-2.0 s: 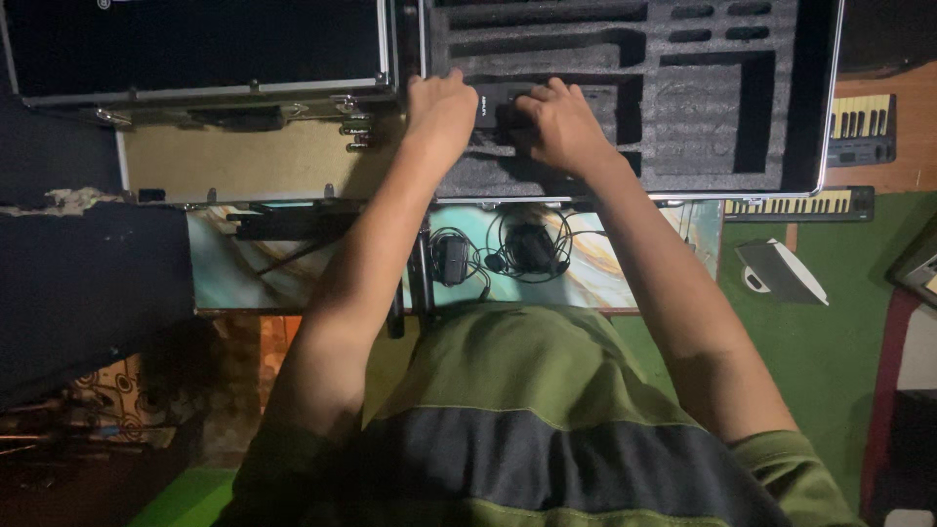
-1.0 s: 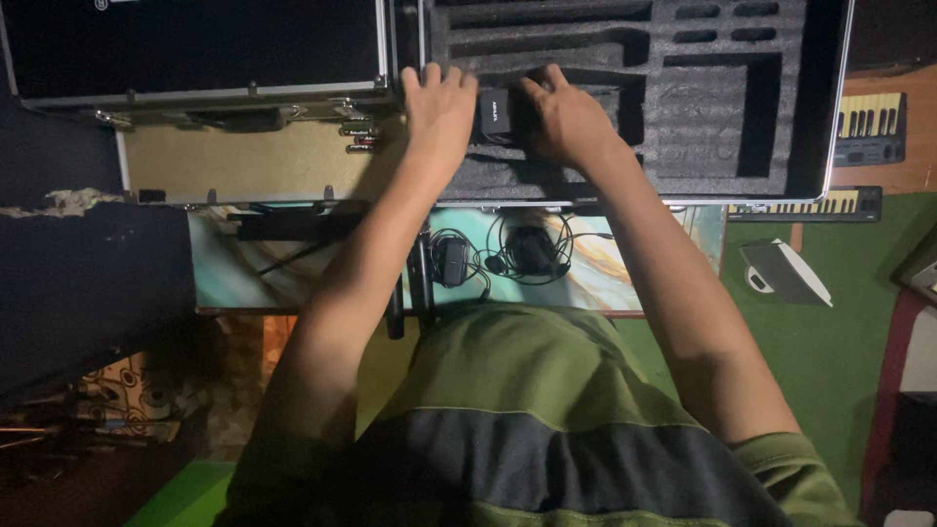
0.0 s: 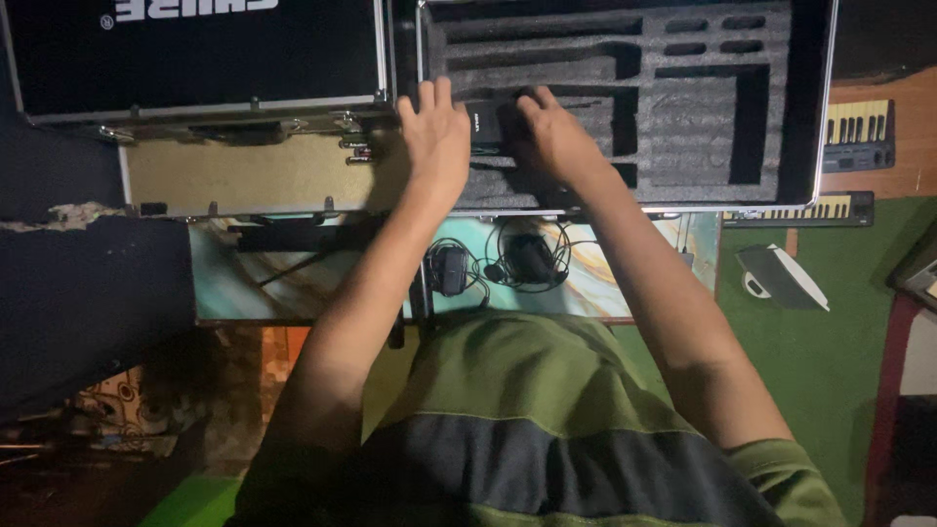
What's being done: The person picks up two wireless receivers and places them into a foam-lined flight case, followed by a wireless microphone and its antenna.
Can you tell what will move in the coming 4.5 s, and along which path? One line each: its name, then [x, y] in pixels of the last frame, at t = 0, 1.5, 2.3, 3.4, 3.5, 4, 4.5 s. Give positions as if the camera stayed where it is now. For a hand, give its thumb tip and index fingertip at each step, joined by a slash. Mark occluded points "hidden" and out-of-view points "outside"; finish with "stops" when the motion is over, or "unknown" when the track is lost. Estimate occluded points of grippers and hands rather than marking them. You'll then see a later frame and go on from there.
black bodypack wireless receiver: [684, 263] [684, 263] [684, 263] [684, 263] [684, 263] [677, 272] [688, 283]
left hand: [452, 126]/[451, 112] [472, 148]/[455, 133] [550, 308]/[543, 242] [755, 335]/[772, 286] [731, 299]/[740, 263] [675, 285]/[688, 252] [693, 296]/[701, 265]
right hand: [522, 148]/[521, 102] [531, 138]/[531, 99] [684, 262]/[703, 211] [862, 365]/[901, 323] [807, 326]/[830, 292] [658, 290]/[702, 264] [679, 308]/[713, 274]

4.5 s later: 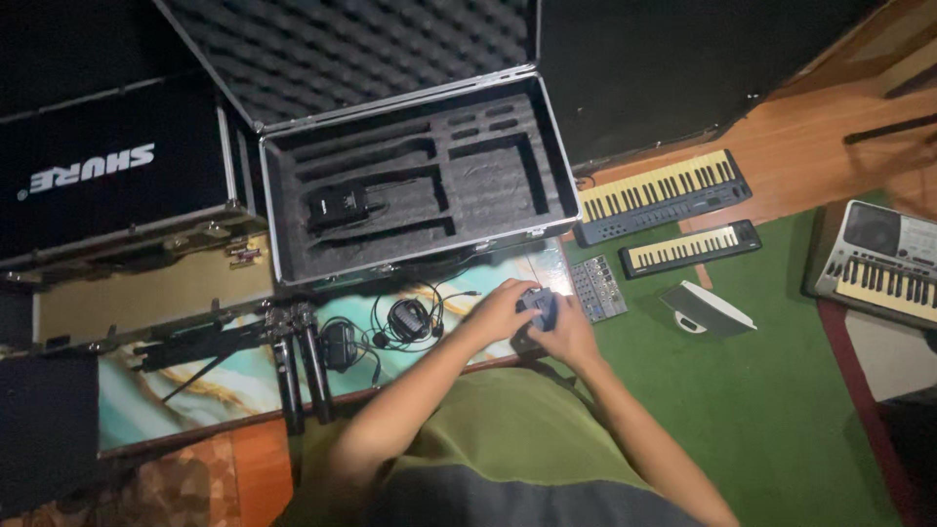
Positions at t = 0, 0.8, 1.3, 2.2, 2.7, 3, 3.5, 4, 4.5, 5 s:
black bodypack wireless receiver: [537, 307] [495, 300] [448, 267] [422, 188] [413, 193] stops
left hand: [536, 314]/[536, 287] [461, 324]/[454, 282] [408, 291]/[402, 256] [343, 212]/[342, 209] [341, 215]/[341, 217] [336, 214]/[332, 214] [337, 216]/[330, 207] [334, 211]/[328, 200] [339, 257]/[322, 217] [371, 341]/[342, 283]
right hand: [530, 329]/[552, 294] [490, 332]/[495, 288] [445, 254]/[443, 264] [427, 208]/[416, 158] [418, 205]/[405, 164] [423, 209]/[410, 165] [428, 206]/[405, 166] [420, 199]/[407, 163] [424, 230]/[421, 186] [491, 304]/[482, 246]

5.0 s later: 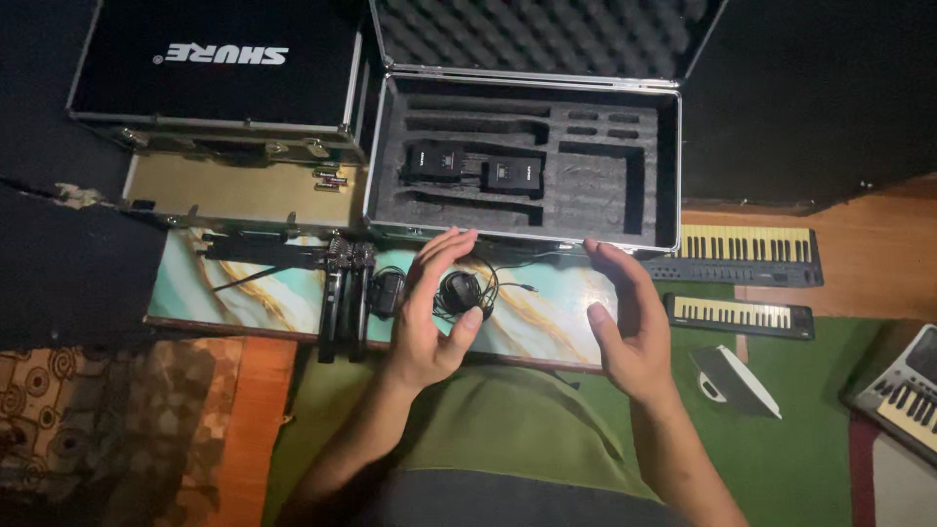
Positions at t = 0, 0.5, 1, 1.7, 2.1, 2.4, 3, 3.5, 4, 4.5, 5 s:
black handheld wireless microphone: [331, 299] [331, 299] [331, 299] [297, 293] [338, 290] [342, 287] [304, 281] [297, 297] [375, 317] [428, 253] [452, 193]
left hand: [479, 306]/[465, 242] [419, 350]/[385, 295] [254, 400]/[212, 361] [302, 321]/[283, 303] [346, 322]/[327, 308] [347, 324]/[327, 310] [295, 317]/[281, 296] [247, 318]/[232, 284] [305, 317]/[304, 284] [361, 259]/[358, 227] [392, 204]/[387, 173]
right hand: [592, 309]/[604, 249] [538, 317]/[534, 260] [391, 333]/[377, 282] [312, 283]/[302, 260] [344, 266]/[336, 251] [335, 263]/[329, 245] [328, 268]/[325, 249] [352, 321]/[367, 271] [432, 356]/[459, 314] [494, 285]/[516, 239] [521, 219]/[539, 176]

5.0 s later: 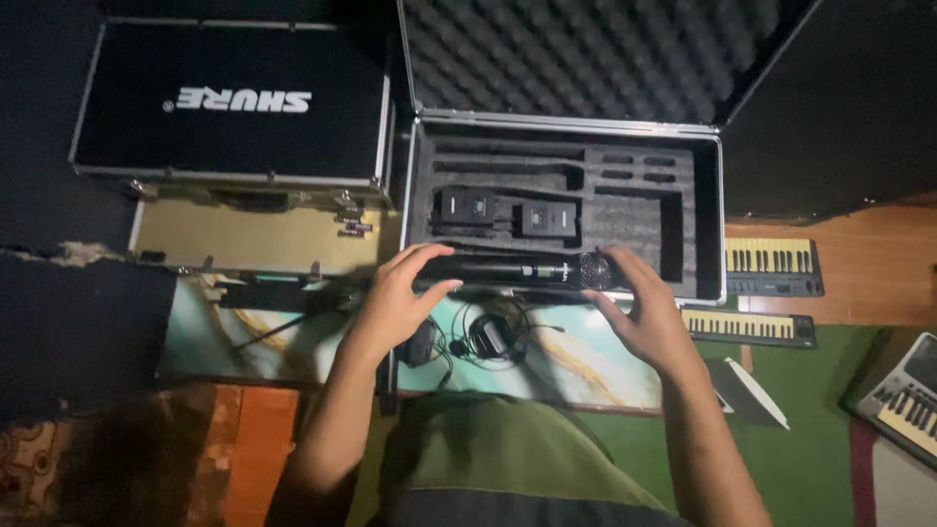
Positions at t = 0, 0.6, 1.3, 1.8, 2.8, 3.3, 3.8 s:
black handheld wireless microphone: [515, 269] [510, 171] [504, 170] [504, 173] [512, 179] stops
left hand: [456, 285]/[450, 251] [464, 178]/[461, 151] [457, 173]/[458, 152] [450, 174]/[446, 171] [457, 232]/[450, 188] [443, 373]/[427, 318] [333, 423]/[303, 390]
right hand: [589, 296]/[606, 251] [570, 197]/[587, 158] [559, 196]/[570, 160] [577, 193]/[564, 180] [616, 238]/[627, 204] [590, 366]/[597, 319] [480, 358]/[466, 320]

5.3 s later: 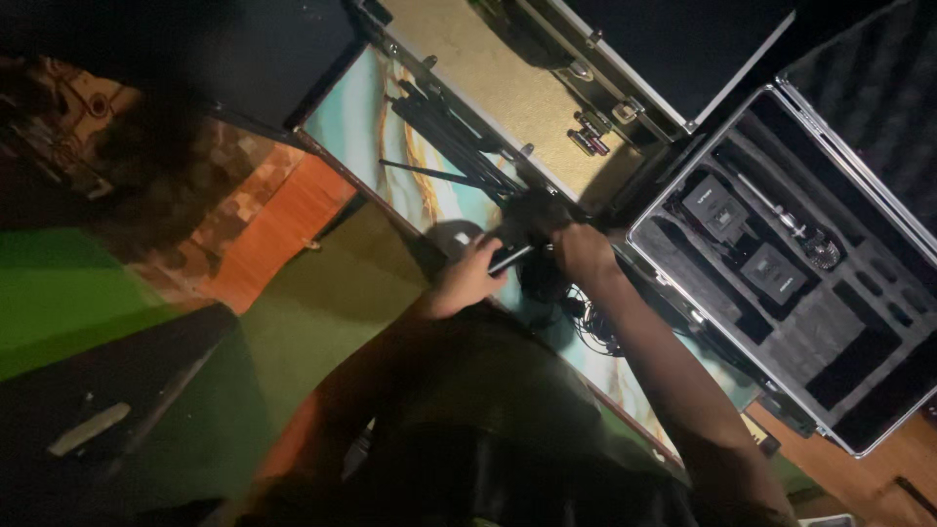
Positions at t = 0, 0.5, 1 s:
black handheld wireless microphone: [515, 255] [548, 228] [710, 336]
left hand: [507, 273]/[498, 245] [517, 251]/[515, 203] [664, 318]/[701, 281]
right hand: [551, 238]/[558, 243] [612, 270]/[630, 219] [714, 389]/[775, 375]

